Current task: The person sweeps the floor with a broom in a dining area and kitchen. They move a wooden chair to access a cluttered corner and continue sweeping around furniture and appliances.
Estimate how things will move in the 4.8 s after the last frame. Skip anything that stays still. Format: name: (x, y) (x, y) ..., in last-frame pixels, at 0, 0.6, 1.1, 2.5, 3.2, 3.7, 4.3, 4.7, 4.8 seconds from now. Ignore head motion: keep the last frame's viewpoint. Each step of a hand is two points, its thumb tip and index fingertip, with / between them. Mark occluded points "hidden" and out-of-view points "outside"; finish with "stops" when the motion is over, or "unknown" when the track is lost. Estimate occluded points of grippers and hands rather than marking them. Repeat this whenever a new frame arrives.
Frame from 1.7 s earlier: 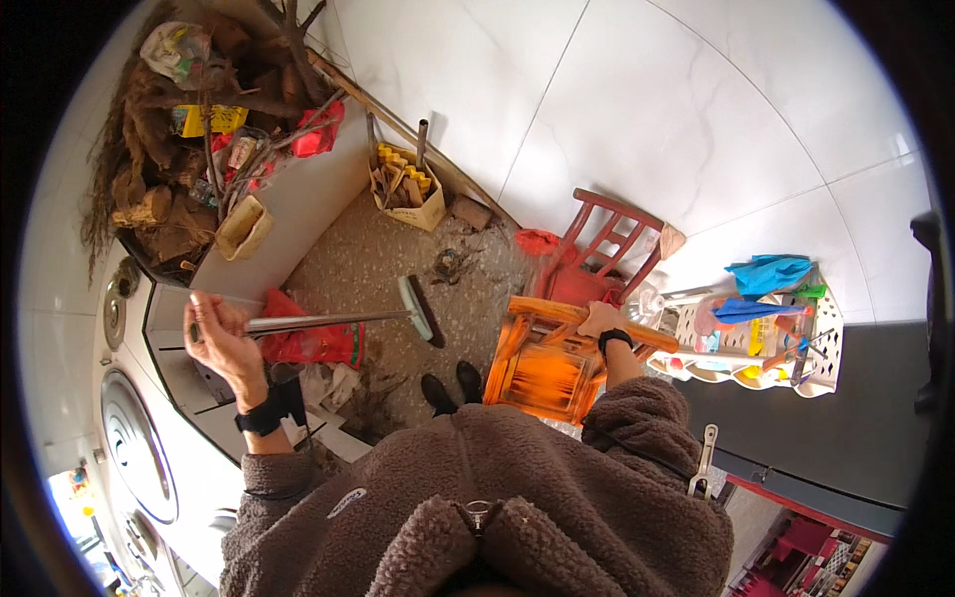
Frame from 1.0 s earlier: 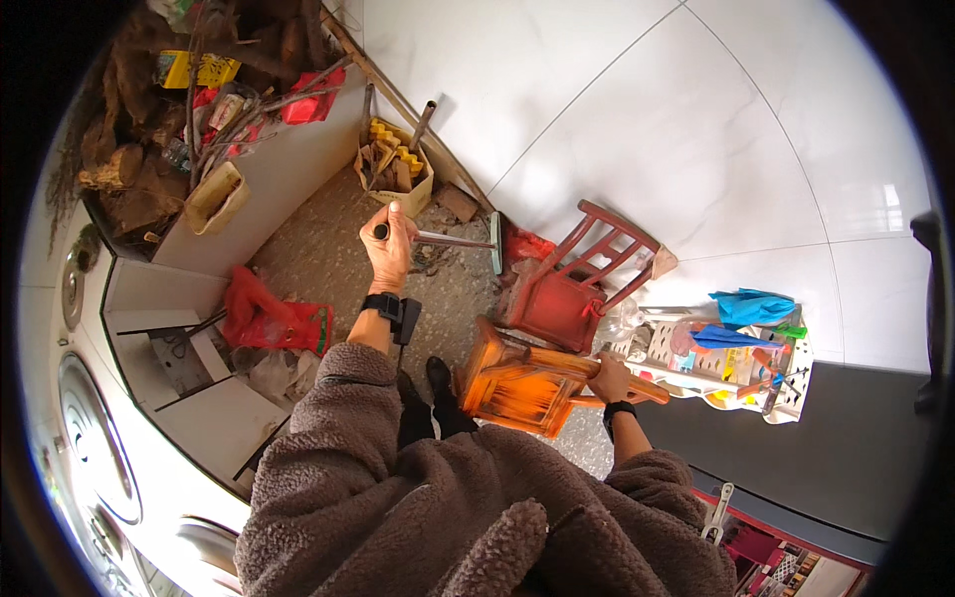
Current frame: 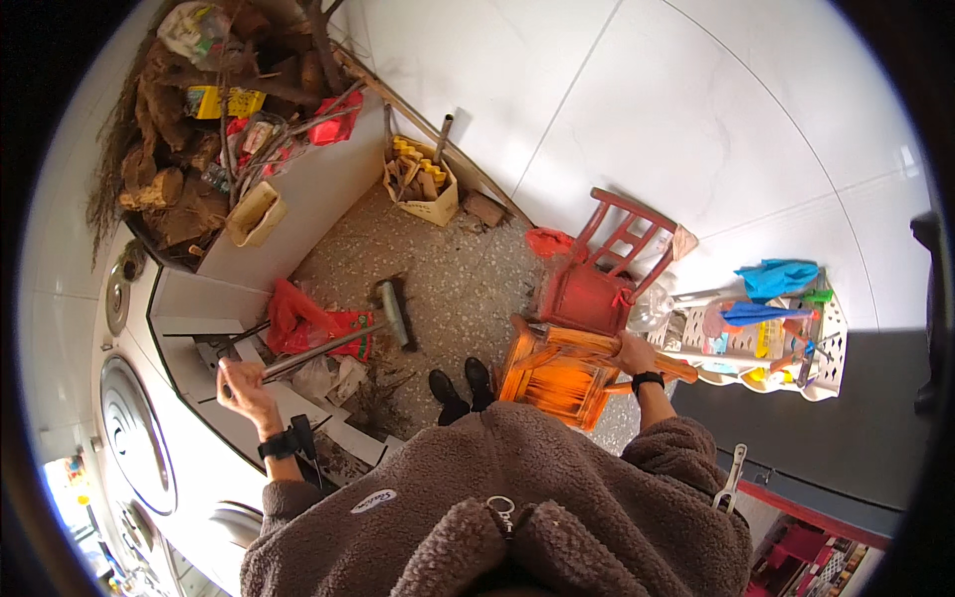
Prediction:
broom with metal handle and pale green head: (328, 346) (364, 337) (414, 364) (527, 420) (698, 308) (582, 224) (545, 256) (557, 244) (563, 256)
orange wooden chair: (567, 370) (562, 403) (609, 454) (659, 494) (799, 459) hidden hidden hidden hidden
small red plastic bag: (549, 240) (549, 240) (549, 240) (549, 240) (549, 240) (548, 241) (440, 270) (377, 267) (377, 267)
left hand: (223, 360)/(245, 375) (253, 269)/(265, 301) (321, 315)/(336, 341) (383, 435)/(404, 461) (704, 350)/(669, 352) (594, 222)/(583, 234) (616, 259)/(608, 267) (605, 251)/(594, 277) (574, 263)/(569, 272)
right hand: (611, 355)/(617, 343) (614, 456)/(618, 447) (651, 509)/(656, 500) (682, 485)/(692, 477) (588, 317)/(594, 286) (556, 222)/(562, 237) (491, 261)/(501, 276) (503, 249)/(513, 263) (529, 251)/(540, 265)

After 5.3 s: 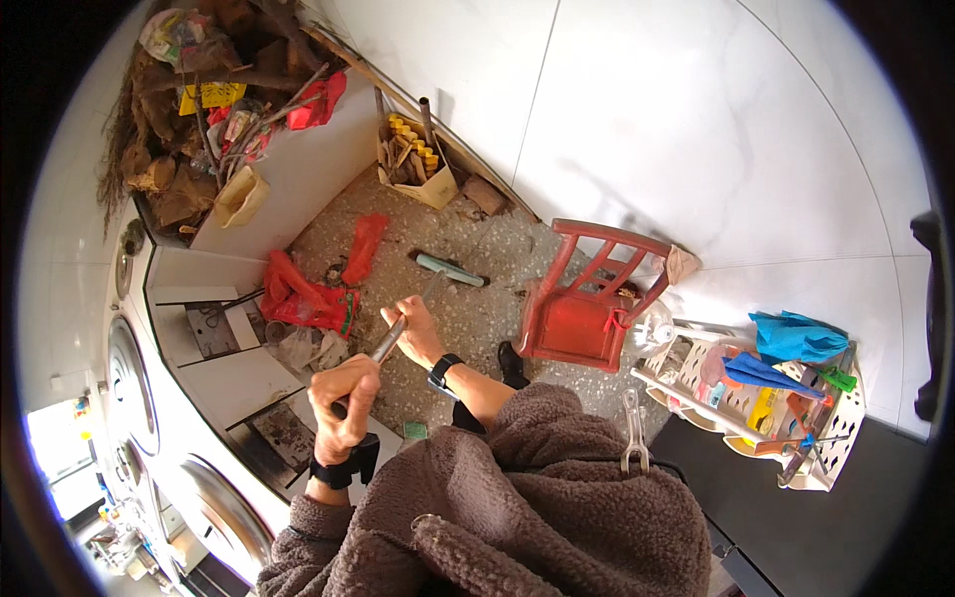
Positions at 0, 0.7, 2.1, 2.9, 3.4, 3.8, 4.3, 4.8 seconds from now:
broom with metal handle and pale green head: (403, 321) (394, 296) (388, 348) (401, 348) (292, 338) (284, 290) (294, 264) (291, 258)
left hand: (373, 377)/(367, 394) (335, 362)/(335, 373) (340, 407)/(345, 415) (342, 394)/(353, 412) (241, 335)/(259, 363) (218, 287)/(240, 303) (229, 248)/(249, 265) (236, 240)/(256, 260)
right hand: (384, 313)/(402, 320) (388, 288)/(403, 298) (374, 338)/(388, 345) (400, 335)/(416, 336) (467, 254)/(472, 231) (673, 84)/(677, 67) (668, 80)/(676, 65) (647, 79)/(651, 60)

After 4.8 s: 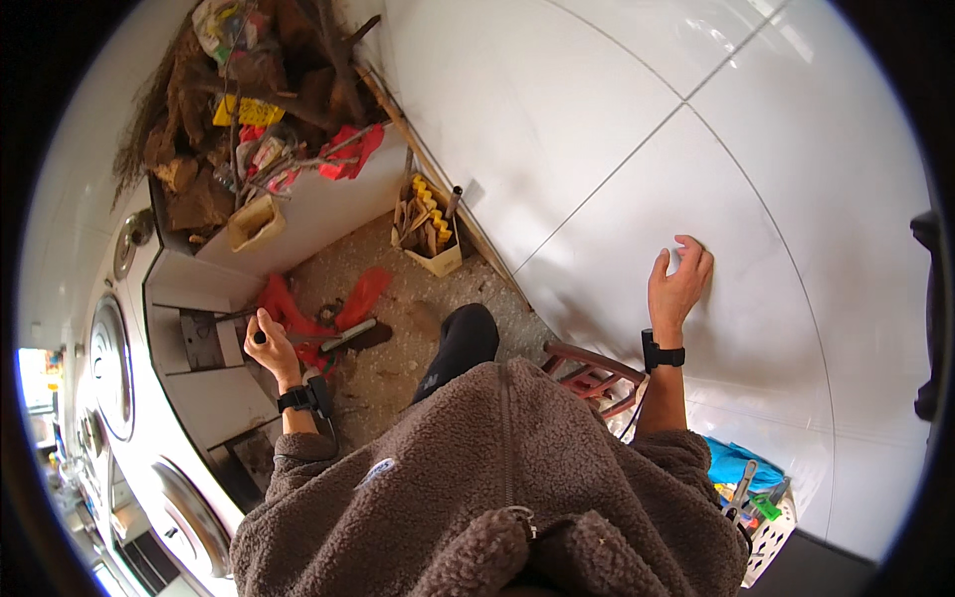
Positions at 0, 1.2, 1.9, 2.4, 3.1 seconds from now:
broom with metal handle and pale green head: (310, 339) (393, 345) (424, 361) (356, 391) (410, 412)
small red plastic bag: (363, 297) (363, 297) (363, 297) (348, 300) (318, 332)
left hand: (260, 310)/(276, 330) (293, 369)/(309, 383) (377, 398)/(376, 413) (363, 439)/(360, 452) (381, 450)/(384, 453)
right hand: (669, 254)/(680, 239) (402, 347)/(408, 346) (420, 358)/(433, 362) (343, 388)/(355, 390) (405, 398)/(416, 404)

